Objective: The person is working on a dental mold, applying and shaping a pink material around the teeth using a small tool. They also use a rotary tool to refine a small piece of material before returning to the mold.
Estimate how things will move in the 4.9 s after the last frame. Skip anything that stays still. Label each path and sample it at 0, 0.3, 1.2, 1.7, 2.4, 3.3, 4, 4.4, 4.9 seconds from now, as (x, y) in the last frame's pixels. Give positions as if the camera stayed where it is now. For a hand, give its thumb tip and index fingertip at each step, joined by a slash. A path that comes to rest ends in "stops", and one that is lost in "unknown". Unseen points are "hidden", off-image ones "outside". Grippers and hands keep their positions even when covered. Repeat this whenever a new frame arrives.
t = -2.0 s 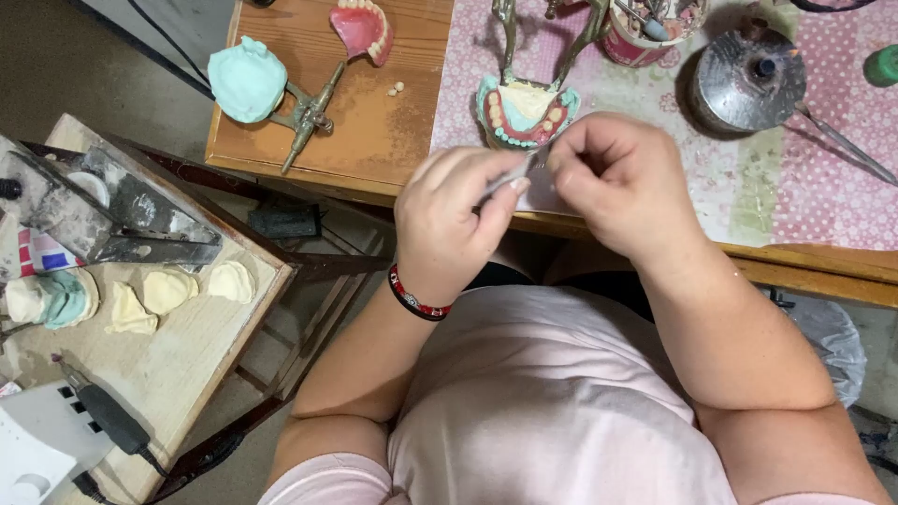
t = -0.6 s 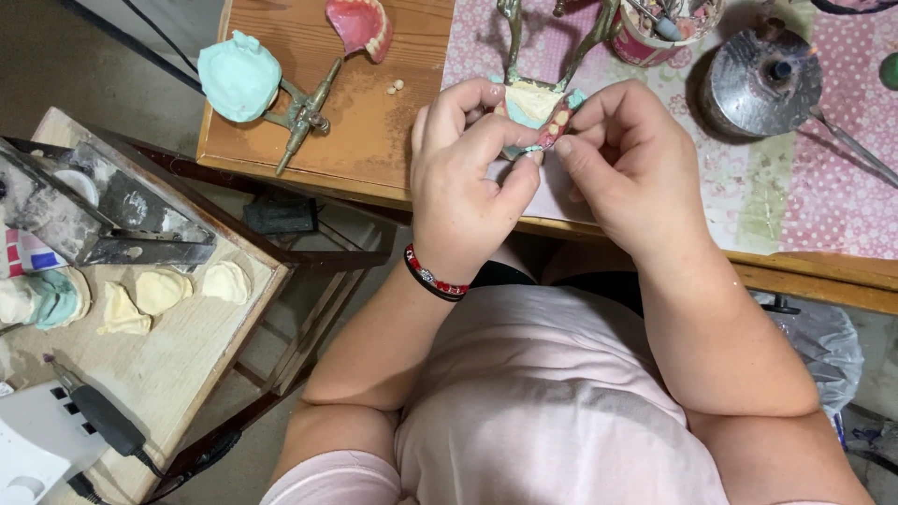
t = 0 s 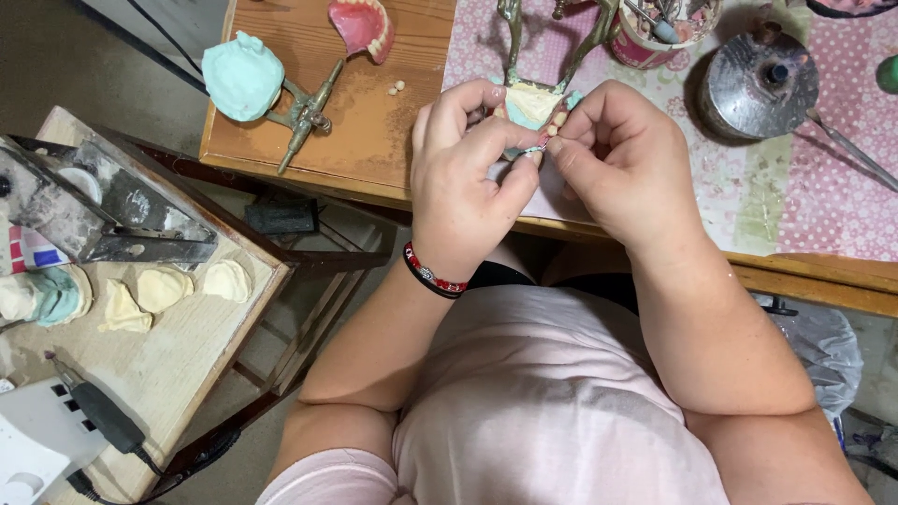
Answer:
right hand: (555, 145)/(570, 147) (566, 151)/(568, 154) (556, 145)/(561, 124) (552, 144)/(562, 123) (560, 148)/(561, 125) (581, 167)/(563, 160) (590, 174)/(553, 149) stops

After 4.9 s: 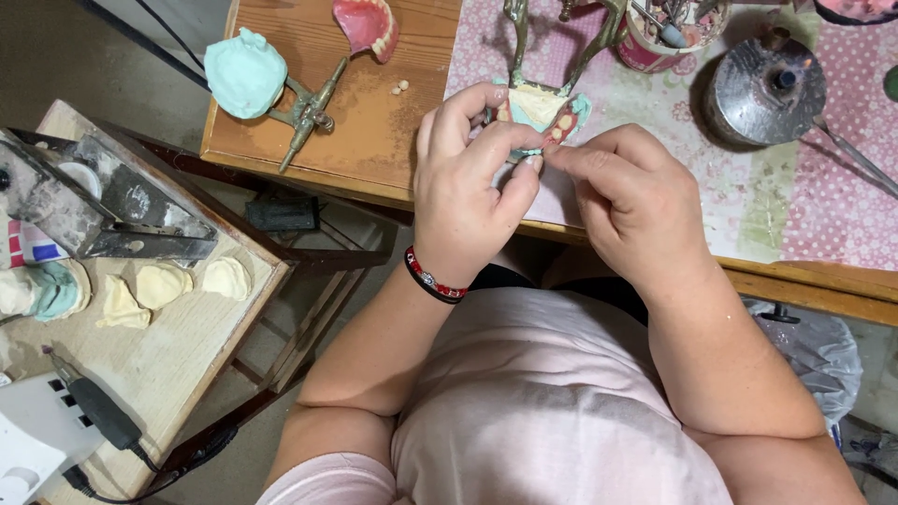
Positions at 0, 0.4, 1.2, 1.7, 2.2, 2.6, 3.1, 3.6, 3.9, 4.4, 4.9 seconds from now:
right hand: (598, 175)/(551, 152) (591, 180)/(553, 156) (554, 152)/(565, 158) (553, 146)/(563, 163) (559, 139)/(585, 144) (557, 144)/(576, 155) (559, 150)/(579, 162) (564, 157)/(576, 165) (573, 160)/(573, 165) (564, 148)/(551, 156) (566, 153)/(551, 156)

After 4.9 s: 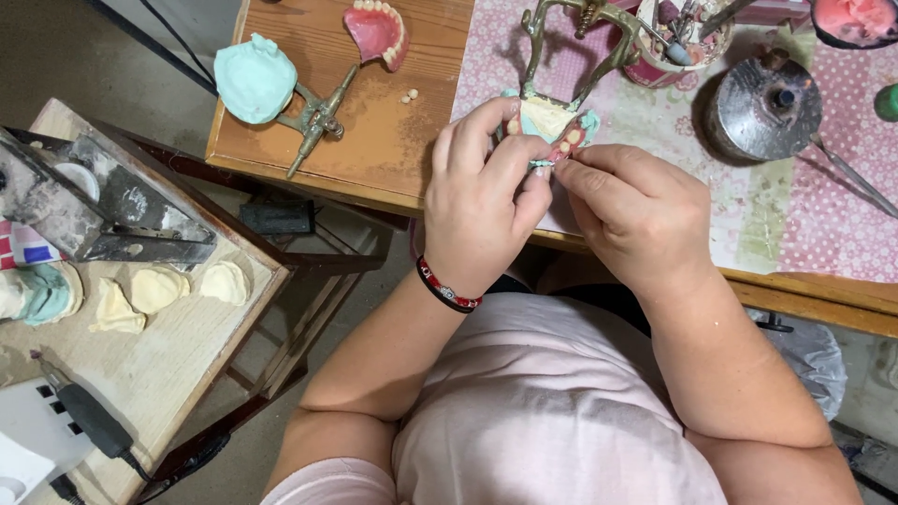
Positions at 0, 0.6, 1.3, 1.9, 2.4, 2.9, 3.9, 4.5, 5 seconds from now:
right hand: (576, 164)/(561, 166) (576, 158)/(571, 161) (575, 157)/(575, 173) (574, 154)/(567, 133) (565, 157)/(560, 147) (560, 158)/(560, 148) (624, 172)/(626, 130) (584, 188)/(563, 166) (595, 193)/(564, 172)

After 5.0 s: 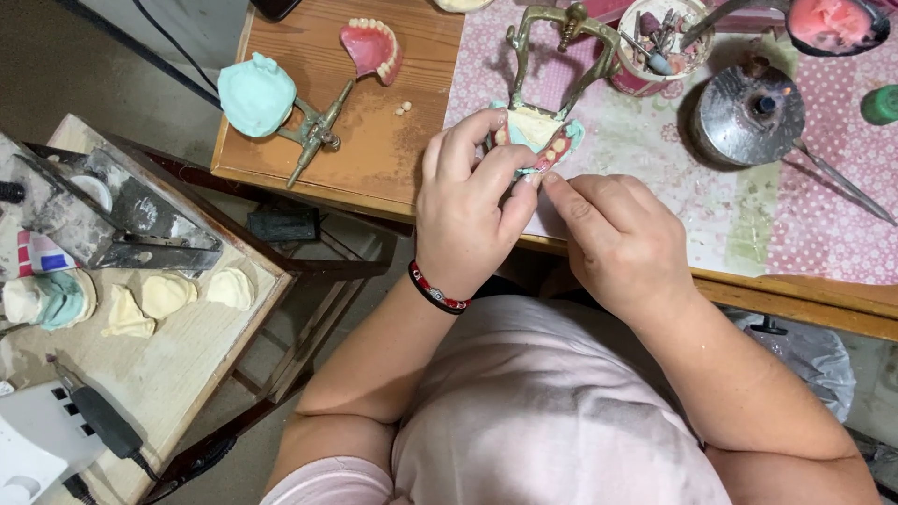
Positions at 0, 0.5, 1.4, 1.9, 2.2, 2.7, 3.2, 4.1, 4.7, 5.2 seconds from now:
dental mold with pink wax and teeth on brass articulator: (535, 130) (534, 130) (532, 131) (531, 130) (530, 129) (534, 132) (536, 132) (565, 125) stops
slim metal wax knife: (846, 182) (846, 182) (846, 182) (846, 182) (846, 182) (846, 182) (854, 186) (877, 161) (868, 141) (861, 162)
left hand: (524, 178)/(531, 164) (524, 173)/(533, 163) (518, 178)/(533, 161) (527, 171)/(528, 158) (525, 169)/(529, 156) (515, 183)/(524, 140) (518, 181)/(524, 154) (556, 175)/(545, 139) (559, 173)/(541, 138) (551, 174)/(541, 142)
right hand: (580, 197)/(549, 177) (585, 192)/(547, 171) (584, 189)/(543, 167) (571, 165)/(566, 124) (569, 166)/(563, 123) (745, 165)/(737, 171) (856, 190)/(851, 202) (780, 166)/(869, 139) (804, 133)/(865, 118) (846, 153)/(853, 145)

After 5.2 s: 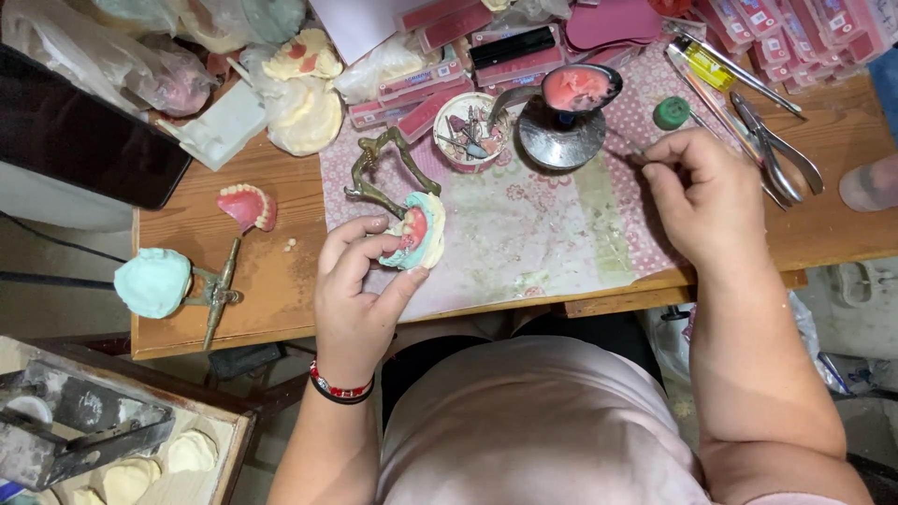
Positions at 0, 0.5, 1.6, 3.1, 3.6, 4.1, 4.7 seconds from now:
slim metal wax knife: (666, 168) (642, 166) (652, 172) (652, 172) (661, 172) (682, 179) (677, 157)
right hand: (652, 166)/(652, 160) (636, 171)/(637, 147) (666, 41)/(691, 27) (688, 61)/(734, 76) (669, 178)/(664, 181) (671, 181)/(661, 161) (655, 143)/(634, 129)

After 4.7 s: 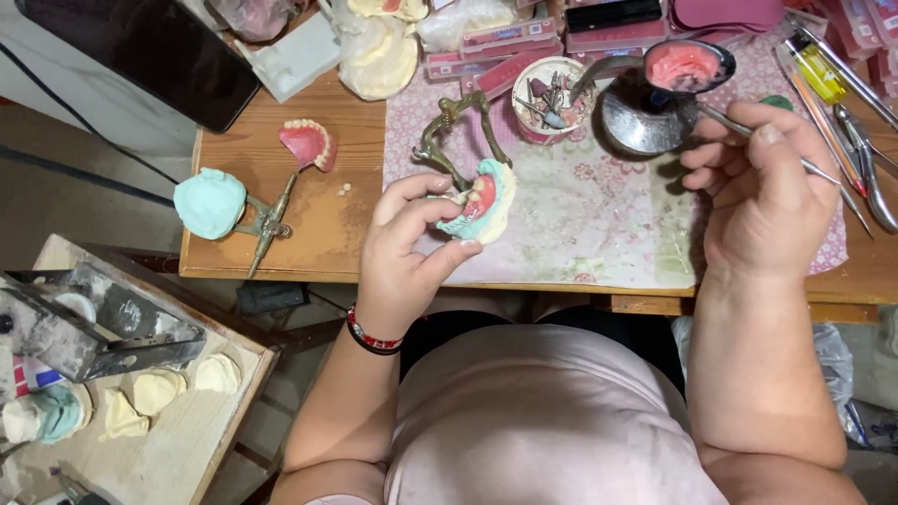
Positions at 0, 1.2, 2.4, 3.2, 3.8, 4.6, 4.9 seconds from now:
dental mold with pink wax and teeth on brass articulator: (477, 198) (419, 177) (473, 198) (498, 203) stops
slim metal wax knife: (783, 150) (483, 213) outside (784, 123) stops
left hand: (476, 242)/(457, 213) (433, 219)/(407, 198) (478, 237)/(454, 211) (506, 246)/(479, 225) (510, 241)/(484, 218) (508, 245)/(479, 222) (505, 246)/(475, 226)
right hand: (758, 132)/(735, 115) (450, 311)/(469, 203) outside (773, 118)/(744, 99) (782, 109)/(748, 105) stops

